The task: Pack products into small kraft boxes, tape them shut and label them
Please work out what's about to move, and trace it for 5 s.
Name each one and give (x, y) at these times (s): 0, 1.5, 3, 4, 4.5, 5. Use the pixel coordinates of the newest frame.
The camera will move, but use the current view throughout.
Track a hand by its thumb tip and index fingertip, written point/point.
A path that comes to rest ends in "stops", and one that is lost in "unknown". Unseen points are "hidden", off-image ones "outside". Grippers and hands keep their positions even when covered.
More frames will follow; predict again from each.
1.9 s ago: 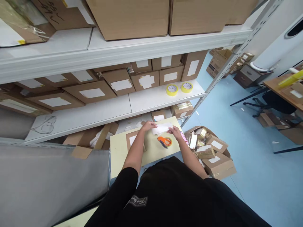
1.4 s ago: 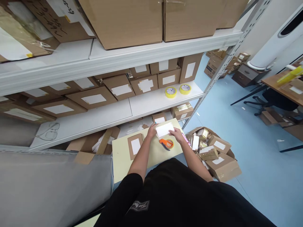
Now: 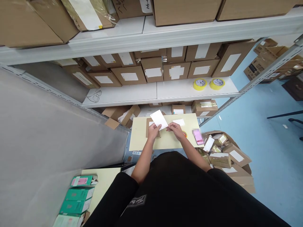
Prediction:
white label sheet: (159, 120) (143, 121) (147, 126) (155, 129) (156, 128) (149, 127)
left hand: (162, 124)/(161, 122) (132, 120)/(136, 121) (145, 129)/(143, 128) (153, 133)/(151, 133) (155, 132)/(153, 130) (152, 130)/(148, 125)
right hand: (168, 125)/(168, 127) (152, 121)/(157, 123) (147, 127)/(150, 130) (157, 132)/(160, 130) (157, 132)/(161, 131) (150, 136)/(151, 133)

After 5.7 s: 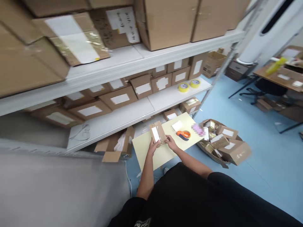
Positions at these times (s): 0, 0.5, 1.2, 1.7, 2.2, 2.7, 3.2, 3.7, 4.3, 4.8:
small kraft box: (158, 133) (205, 120) hidden hidden hidden hidden hidden hidden hidden hidden
orange and blue tape dispenser: (184, 135) (184, 135) (184, 135) (184, 135) (184, 135) (184, 132) (183, 134) (175, 126) (165, 126) (167, 122)
left hand: (160, 140)/(157, 136) (207, 125)/(202, 120) (215, 108)/(212, 107) (182, 112)/(178, 109) (155, 132)/(150, 128) (173, 133)/(169, 130) (178, 140)/(174, 137) (165, 135)/(162, 132) (161, 128)/(162, 127) (160, 119)/(162, 121)
right hand: (165, 141)/(164, 136) (210, 129)/(210, 126) (230, 112)/(232, 109) (190, 113)/(190, 107) (166, 129)/(163, 122) (184, 132)/(182, 128) (185, 138)/(184, 135) (178, 131)/(177, 125) (168, 133)/(167, 130) (168, 127)/(168, 121)

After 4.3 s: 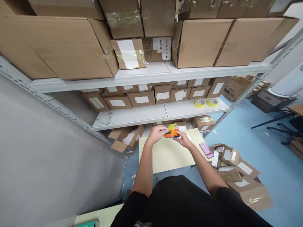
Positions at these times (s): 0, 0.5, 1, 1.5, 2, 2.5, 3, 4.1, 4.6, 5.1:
orange and blue tape dispenser: (172, 132) (175, 128) (182, 122) (184, 109) (187, 107) stops
green product box with pink picture: (86, 224) (86, 224) (86, 224) (86, 224) (86, 224) (86, 224) (86, 224) (86, 224) outside outside
left hand: (168, 130)/(169, 130) (169, 123)/(171, 125) (176, 115)/(178, 115) (176, 118)/(168, 111) (174, 125)/(170, 120) (160, 148)/(156, 143) (124, 213)/(116, 209) (112, 221)/(103, 219) (106, 224)/outside outside
right hand: (173, 138)/(173, 135) (175, 133)/(176, 128) (184, 124)/(184, 120) (187, 111)/(187, 109) (185, 109)/(185, 107) (170, 139)/(166, 136) (135, 187)/(129, 181) (96, 222)/(95, 216) unknown

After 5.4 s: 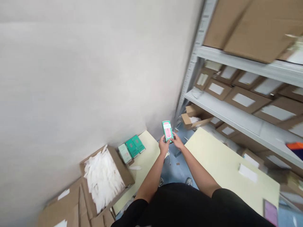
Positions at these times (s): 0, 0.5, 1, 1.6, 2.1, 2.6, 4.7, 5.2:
green product box with pink picture: (168, 131) (221, 139) (219, 151) (220, 148) (224, 146) (222, 148) (228, 150) (237, 152)
left hand: (169, 139)/(165, 135) (216, 148)/(213, 140) (216, 159)/(215, 154) (217, 145)/(215, 150) (220, 148)/(226, 142) (218, 145)/(216, 145) (224, 152)/(226, 140) (264, 147)/(262, 133)
right hand: (169, 139)/(170, 132) (217, 149)/(219, 142) (216, 157)/(217, 154) (221, 150)/(220, 151) (222, 146)/(222, 144) (221, 146)/(220, 145) (264, 140)/(270, 142) (267, 140)/(270, 137)

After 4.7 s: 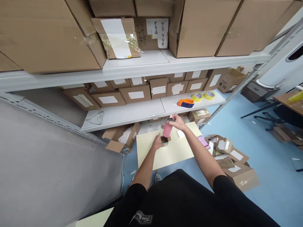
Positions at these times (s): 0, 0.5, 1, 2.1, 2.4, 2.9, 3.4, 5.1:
green product box with pink picture: (165, 141) (168, 143) (168, 143) (168, 143) (168, 143) (168, 143) (166, 141) (155, 139)
pink tumbler: (168, 128) (167, 130) (169, 124) (166, 122) (166, 123) (165, 132) (164, 136) hidden
left hand: (165, 144)/(159, 133) (172, 128)/(164, 118) (171, 121)/(160, 110) (169, 118)/(154, 108) (167, 118)/(162, 109) (165, 129)/(164, 121) (166, 138)/(165, 130) unknown
right hand: (169, 122)/(172, 119) (168, 124)/(169, 118) (172, 133)/(174, 115) (168, 133)/(173, 116) (166, 135)/(173, 116) (171, 135)/(173, 133) (168, 138)/(171, 139) (155, 138)/(156, 138)

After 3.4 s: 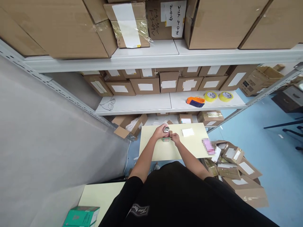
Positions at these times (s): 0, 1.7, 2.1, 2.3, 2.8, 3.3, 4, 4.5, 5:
orange and blue tape dispenser: (196, 102) (196, 102) (196, 102) (196, 102) (196, 102) (196, 102) (183, 107) (185, 134) (194, 146)
green product box with pink picture: (166, 137) (157, 133) (146, 129) stops
right hand: (170, 134)/(173, 135) (158, 132)/(158, 132) (146, 129)/(147, 128) (148, 129)/(150, 127) (173, 125)/(174, 123) (200, 106)/(201, 101) (186, 111)/(187, 108) (186, 138)/(186, 136) (193, 147)/(196, 148)

